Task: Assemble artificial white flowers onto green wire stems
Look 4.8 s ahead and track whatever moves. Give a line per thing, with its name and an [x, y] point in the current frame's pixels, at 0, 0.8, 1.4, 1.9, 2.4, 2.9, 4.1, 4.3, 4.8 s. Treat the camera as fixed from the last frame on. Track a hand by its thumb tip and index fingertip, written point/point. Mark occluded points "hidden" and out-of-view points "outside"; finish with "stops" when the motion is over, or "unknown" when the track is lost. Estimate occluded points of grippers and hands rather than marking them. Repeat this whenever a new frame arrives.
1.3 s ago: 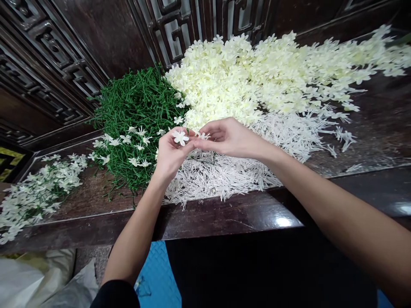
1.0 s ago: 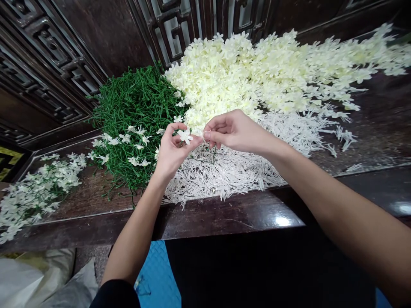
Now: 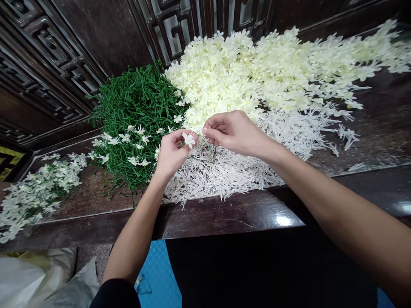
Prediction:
green wire stem with white flower: [189, 140] [202, 147] [202, 150] [201, 152] [200, 147] [202, 146] [203, 150] [203, 150] [163, 126]
white artificial blossom: [201, 131] [202, 132] [202, 133] [200, 136] [201, 129] [201, 132] [202, 132] [201, 131] [160, 111]
left hand: [200, 140]/[199, 141] [195, 138]/[200, 138] [195, 138]/[199, 139] [193, 139]/[197, 141] [193, 133]/[195, 133] [194, 135]/[197, 134] [194, 136]/[198, 135] [195, 136]/[200, 133] [152, 123]/[142, 113]
right hand: [201, 137]/[203, 140] [198, 135]/[201, 140] [200, 137]/[200, 140] [200, 138]/[198, 143] [199, 139]/[193, 115] [203, 136]/[198, 135] [196, 137]/[191, 120] [198, 137]/[197, 133] [211, 127]/[210, 123]

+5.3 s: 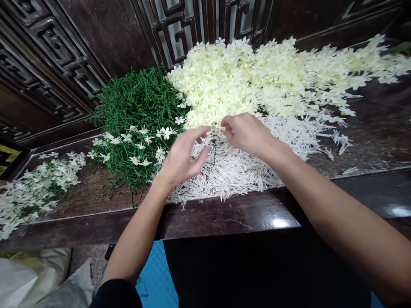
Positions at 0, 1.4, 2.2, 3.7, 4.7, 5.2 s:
white artificial blossom: hidden [224, 136] [223, 120] [205, 133] [200, 136] [200, 134]
left hand: [204, 147]/[213, 130] [202, 138]/[204, 135] [201, 139]/[201, 136] [206, 139]/[204, 137] [202, 137]/[200, 133] [202, 138]/[202, 134]
right hand: [226, 133]/[217, 132] [217, 147]/[220, 140] [227, 126]/[220, 121] [207, 131]/[205, 132] [203, 139]/[199, 141] [205, 138]/[199, 141]

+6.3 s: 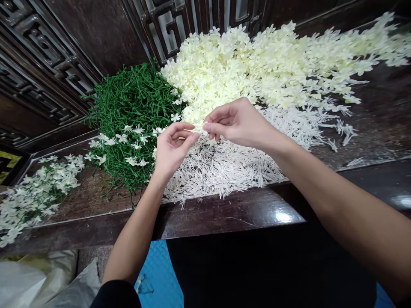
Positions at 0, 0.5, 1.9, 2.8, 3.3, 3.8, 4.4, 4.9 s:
green wire stem: [211, 155] [211, 152] [192, 137] stops
white artificial blossom: [201, 129] [209, 121] [200, 129] [201, 133] stops
left hand: [202, 136]/[195, 131] [207, 155]/[214, 151] [197, 134]/[198, 137] [197, 137]/[200, 145] [195, 138]/[199, 146] [194, 133]/[197, 142] stops
right hand: [196, 132]/[204, 134] [206, 123]/[209, 123] [200, 131]/[200, 134] [204, 132]/[199, 137] [204, 132]/[199, 139] [200, 131]/[199, 133] [201, 133]/[198, 137] [199, 135]/[198, 139]

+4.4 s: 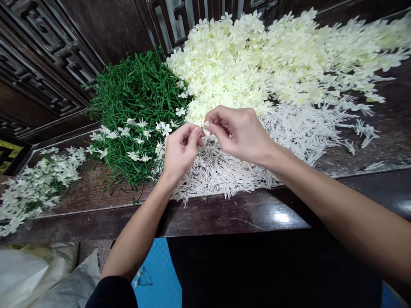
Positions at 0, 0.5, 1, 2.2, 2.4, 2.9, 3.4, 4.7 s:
green wire stem: [200, 133] [200, 134] [199, 134] [187, 135] [183, 134] [183, 132] [197, 146] [177, 136]
white artificial blossom: [206, 129] [206, 131] [206, 133] [181, 139] [177, 138] [176, 135] [199, 146] [169, 134]
white artificial blossom: hidden hidden hidden hidden [219, 130] [215, 123] [215, 118] [207, 129]
left hand: [201, 128]/[203, 138] [200, 129]/[203, 139] [199, 134]/[202, 144] [209, 134]/[207, 134] [201, 129]/[198, 130] [201, 128]/[197, 130] [207, 146]/[206, 142] [205, 135]/[203, 129]
right hand: [208, 128]/[205, 132] [206, 131]/[205, 134] [207, 133]/[203, 138] [207, 131]/[208, 126] [217, 140]/[220, 133] [218, 129]/[216, 128] [217, 125]/[216, 118] [208, 134]/[207, 132]

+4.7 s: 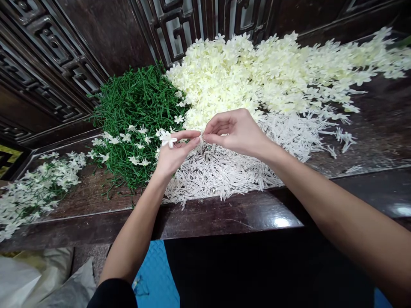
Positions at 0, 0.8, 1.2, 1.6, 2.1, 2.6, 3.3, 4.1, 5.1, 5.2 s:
green wire stem: [176, 141] [175, 140] [175, 140] [178, 139] [176, 133] [177, 138] [194, 137] stops
white artificial blossom: [168, 139] [166, 138] [167, 138] [170, 139] [174, 124] [179, 125] [183, 143] [189, 151] [189, 145] [189, 144]
left hand: [202, 141]/[200, 135] [200, 139]/[198, 136] [200, 139]/[197, 136] [200, 141]/[194, 133] [193, 131]/[191, 130] [202, 144]/[197, 139] [198, 140]/[199, 140] [192, 143]/[198, 139] stops
right hand: [204, 140]/[203, 139] [200, 142]/[197, 124] [201, 139]/[199, 127] [196, 146]/[194, 123] [202, 137]/[204, 123] [201, 134]/[206, 130] [203, 138]/[207, 132] [204, 137]/[217, 135] [208, 141]/[218, 144] [207, 141]/[219, 144]

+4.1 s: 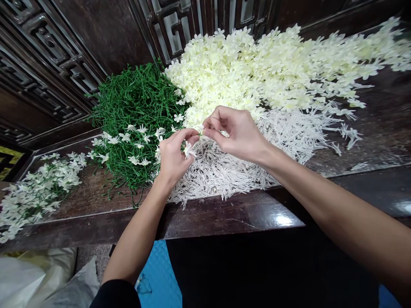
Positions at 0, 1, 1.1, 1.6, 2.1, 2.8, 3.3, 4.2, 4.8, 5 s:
green wire stem: [195, 138] [196, 138] [196, 138] [186, 129] hidden hidden hidden hidden hidden hidden
white artificial blossom: [189, 150] [189, 144] [189, 144] [177, 136] hidden hidden hidden hidden hidden hidden
left hand: [192, 142]/[198, 137] [193, 142]/[199, 140] [193, 141]/[199, 139] [190, 130]/[190, 128] [140, 119]/[120, 93] [160, 135]/[159, 126] [162, 129]/[154, 114] [128, 120]/[119, 105] [180, 135]/[186, 127] [167, 123]/[169, 107]
right hand: [205, 135]/[218, 133] [208, 140]/[219, 142] [208, 140]/[219, 143] [204, 124]/[214, 122] [217, 115]/[216, 113] [213, 124]/[211, 124] [212, 127]/[210, 127] [208, 133]/[209, 133] stops

